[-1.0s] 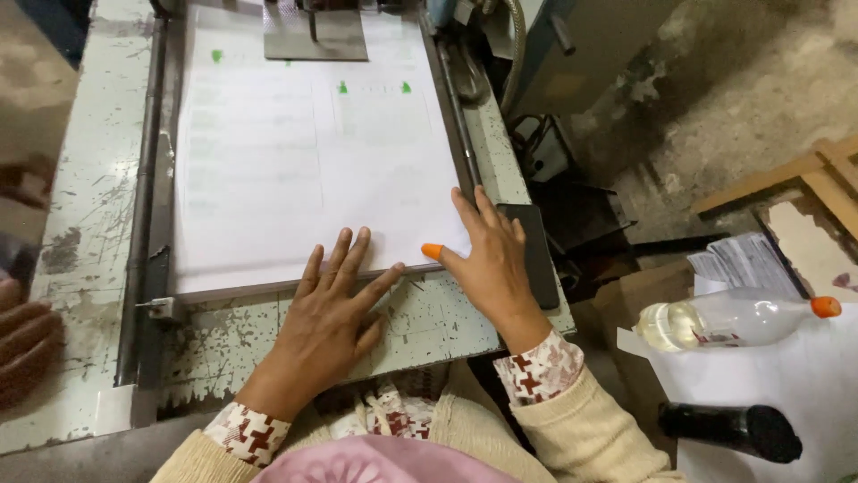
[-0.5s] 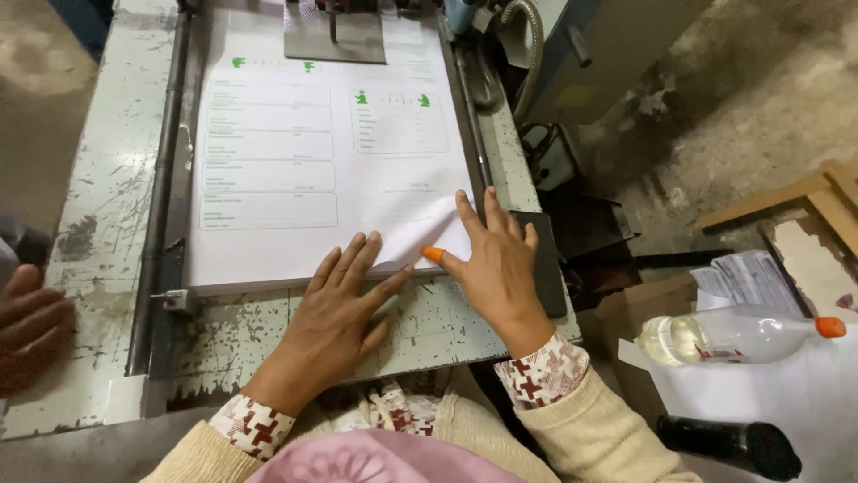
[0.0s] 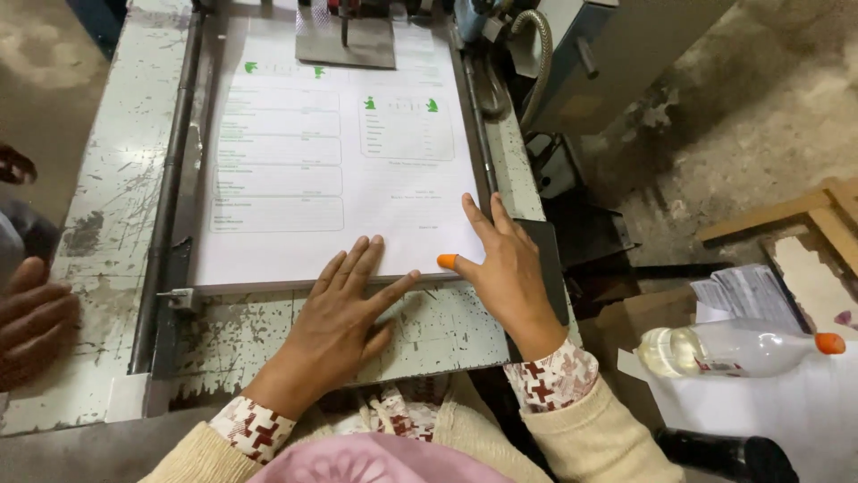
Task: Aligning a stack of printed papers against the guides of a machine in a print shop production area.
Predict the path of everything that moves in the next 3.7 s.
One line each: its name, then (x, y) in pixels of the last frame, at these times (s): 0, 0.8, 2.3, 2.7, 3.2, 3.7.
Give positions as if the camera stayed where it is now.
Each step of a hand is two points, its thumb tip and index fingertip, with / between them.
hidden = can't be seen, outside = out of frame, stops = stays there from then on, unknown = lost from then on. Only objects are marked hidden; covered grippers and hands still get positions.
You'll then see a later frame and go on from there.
right hand: (442, 258)/(467, 196) (432, 250)/(460, 200) (436, 252)/(460, 204) (465, 277)/(512, 186) (436, 265)/(454, 187) (424, 262)/(454, 193)

